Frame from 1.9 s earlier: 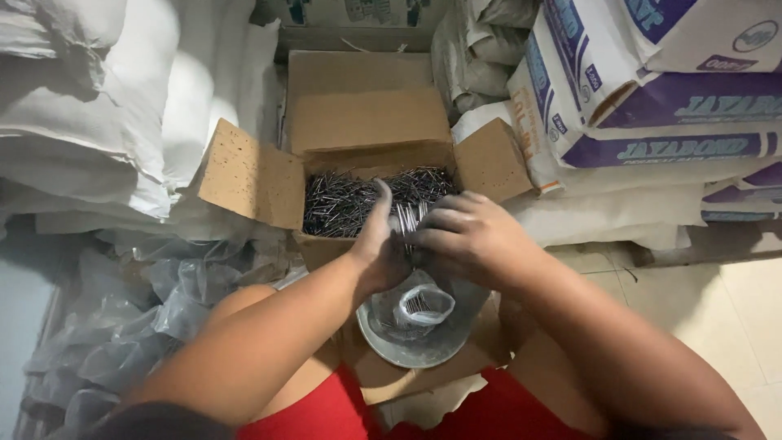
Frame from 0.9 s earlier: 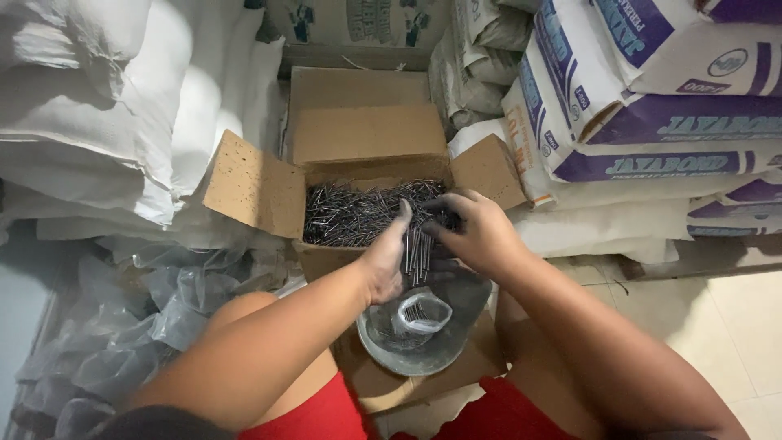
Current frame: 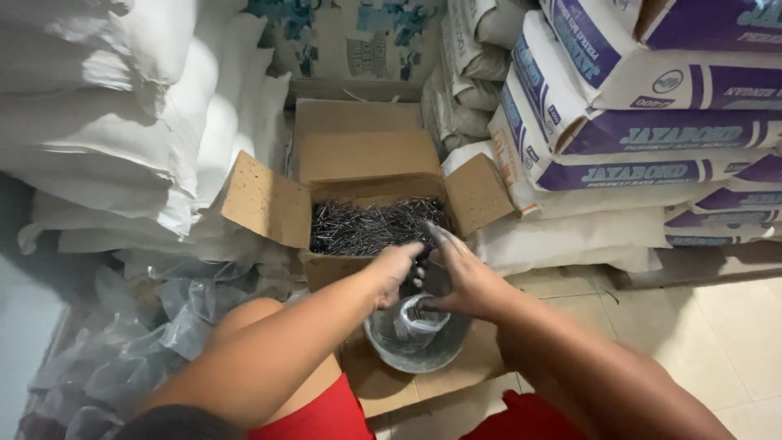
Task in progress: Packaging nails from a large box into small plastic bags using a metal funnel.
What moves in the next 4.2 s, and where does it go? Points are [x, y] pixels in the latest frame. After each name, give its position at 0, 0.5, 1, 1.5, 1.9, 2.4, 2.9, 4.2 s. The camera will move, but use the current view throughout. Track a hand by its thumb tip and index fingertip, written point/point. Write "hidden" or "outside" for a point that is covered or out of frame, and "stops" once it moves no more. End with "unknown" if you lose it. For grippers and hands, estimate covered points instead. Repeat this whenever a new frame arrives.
bunch of nails: [419, 263] [419, 282] [416, 295] [413, 407] [392, 409] [387, 355] [391, 296] [402, 302]
clear plastic bag of nails: [417, 321] [417, 321] [417, 321] [417, 321] [417, 321] [417, 321] [417, 307] [404, 308]
left hand: [420, 247]/[420, 261] [433, 264]/[435, 273] [425, 266]/[427, 275] [413, 351]/[403, 381] [395, 367]/[386, 386] [398, 340]/[400, 339] [407, 295]/[405, 291] [402, 310]/[391, 309]
right hand: [425, 309]/[432, 229] [407, 309]/[412, 255] [403, 319]/[414, 259] [419, 437]/[408, 329] [440, 391]/[442, 320] [449, 365]/[447, 322] [443, 319]/[447, 306] [417, 313]/[429, 302]

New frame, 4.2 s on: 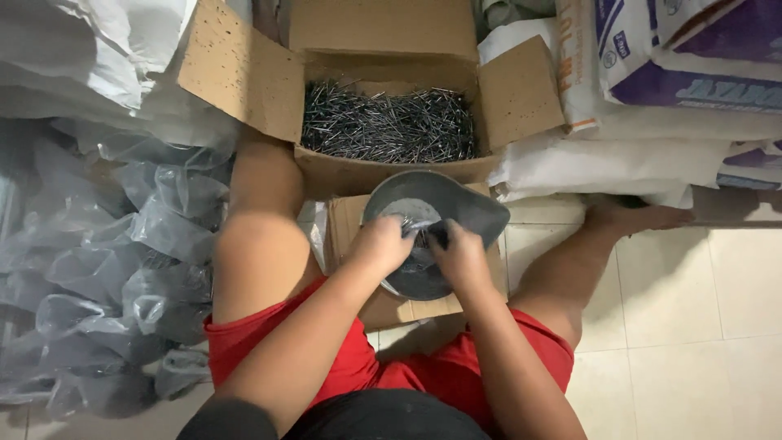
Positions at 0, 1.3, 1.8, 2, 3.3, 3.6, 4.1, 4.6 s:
bunch of nails: [413, 229] [419, 241] [409, 236] [410, 237] [412, 245] [416, 240] [418, 231] [420, 223]
left hand: [412, 239]/[399, 235] [419, 254]/[417, 218] [413, 234]/[404, 212] [389, 206]/[389, 205] [406, 247]/[415, 244] [417, 250]/[427, 243] [399, 209]/[388, 209] [410, 218]/[389, 208]
right hand: [428, 241]/[443, 230] [426, 240]/[428, 231] [457, 222]/[456, 218] [453, 222]/[478, 205] [433, 230]/[434, 220] [423, 237]/[427, 225] [455, 215]/[469, 209] [416, 238]/[431, 217]

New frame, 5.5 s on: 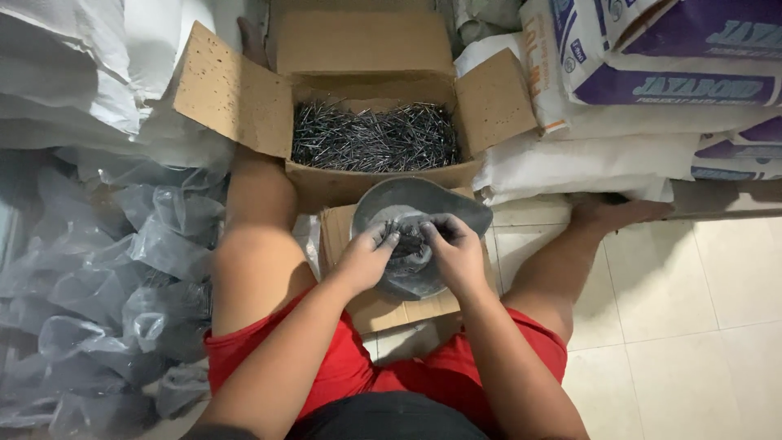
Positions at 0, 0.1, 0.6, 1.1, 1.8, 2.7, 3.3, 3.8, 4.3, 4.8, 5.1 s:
bunch of nails: [397, 235] [396, 234] [400, 241] [388, 231] [373, 218] hidden hidden hidden hidden hidden hidden
left hand: [397, 233]/[396, 233] [395, 229]/[392, 227] [401, 246]/[399, 231] [387, 223]/[372, 215] [379, 221]/[383, 220] [381, 221]/[380, 209] [399, 245]/[385, 240] [398, 227]/[391, 224] [371, 217]/[383, 219] [395, 255]/[391, 235] [411, 255]/[403, 225]
right hand: [426, 226]/[425, 225] [426, 227]/[426, 223] [413, 236]/[415, 230] [424, 224]/[430, 216] [414, 231]/[429, 216] [440, 215]/[439, 214] [428, 244]/[432, 237] [435, 227]/[437, 227] [446, 221]/[452, 214] [410, 239]/[407, 230] [413, 241]/[414, 235]

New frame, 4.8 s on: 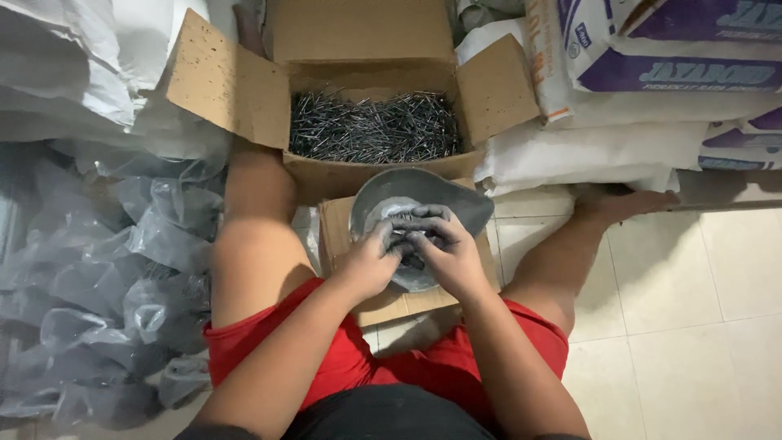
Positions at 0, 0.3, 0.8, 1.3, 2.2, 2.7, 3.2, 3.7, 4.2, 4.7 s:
clear plastic bag of nails: [406, 240] [406, 240] [406, 236] [406, 234] [409, 255] [391, 252] [335, 297] [368, 260] [404, 275] [412, 281]
left hand: [396, 251]/[392, 230] [413, 251]/[404, 220] [397, 212]/[386, 205] [390, 217]/[382, 214] [410, 223]/[414, 213] [412, 306]/[387, 258] [383, 358]/[359, 298] [387, 312]/[372, 278] [418, 345]/[403, 294] [409, 347]/[389, 270]
right hand: [411, 235]/[409, 225] [414, 237]/[415, 231] [415, 228]/[420, 221] [429, 226]/[437, 229] [426, 225]/[432, 212] [385, 226]/[393, 221] [300, 283]/[299, 270] [369, 237]/[381, 228] [426, 292]/[433, 266] [438, 280]/[443, 255]

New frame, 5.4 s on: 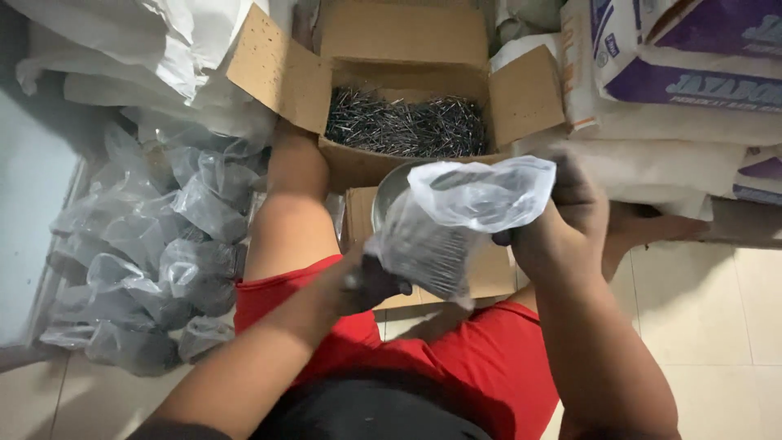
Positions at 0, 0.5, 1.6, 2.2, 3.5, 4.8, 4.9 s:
clear plastic bag of nails: [446, 230] [415, 238] [416, 248] [353, 263] [145, 327] [144, 349] [144, 349]
left hand: [423, 281]/[437, 235] [443, 237]/[440, 208] [413, 234]/[402, 213] [337, 254]/[352, 242] [151, 337]/[139, 335] [142, 341]/[113, 345] [195, 335]/[186, 324]
right hand: [534, 168]/[527, 184] [476, 237]/[471, 244] [437, 253]/[441, 245] [416, 262]/[406, 256] [225, 231]/[219, 239] [260, 212]/[254, 212] [257, 215]/[257, 211]

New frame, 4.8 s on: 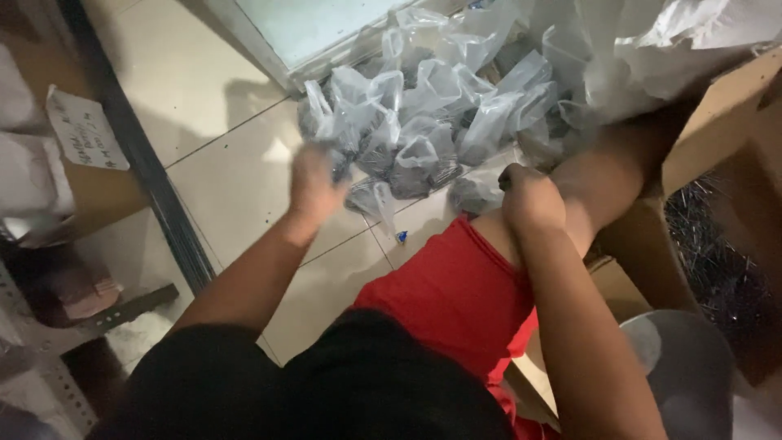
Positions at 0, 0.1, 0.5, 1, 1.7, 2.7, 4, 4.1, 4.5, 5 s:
clear plastic bag of nails: [373, 202] [373, 202] [373, 197] [367, 194] hidden [390, 221] stops
empty clear plastic bag: hidden hidden hidden hidden hidden [523, 244] [632, 416] [630, 419] [640, 422] [658, 414]
left hand: [350, 169]/[337, 151] [369, 199]/[374, 186] [359, 195]/[365, 184] [352, 192]/[356, 185] [564, 203]/[567, 184] [524, 242]/[520, 237] [645, 421]/[650, 376] [620, 392]/[620, 371] [636, 375]/[605, 375] [651, 346]/[636, 341]
right hand: [514, 190]/[509, 184] [510, 190]/[512, 186] [501, 194]/[510, 192] [498, 199]/[503, 193] outside outside [615, 433]/[624, 433] [615, 434]/[627, 433] outside outside

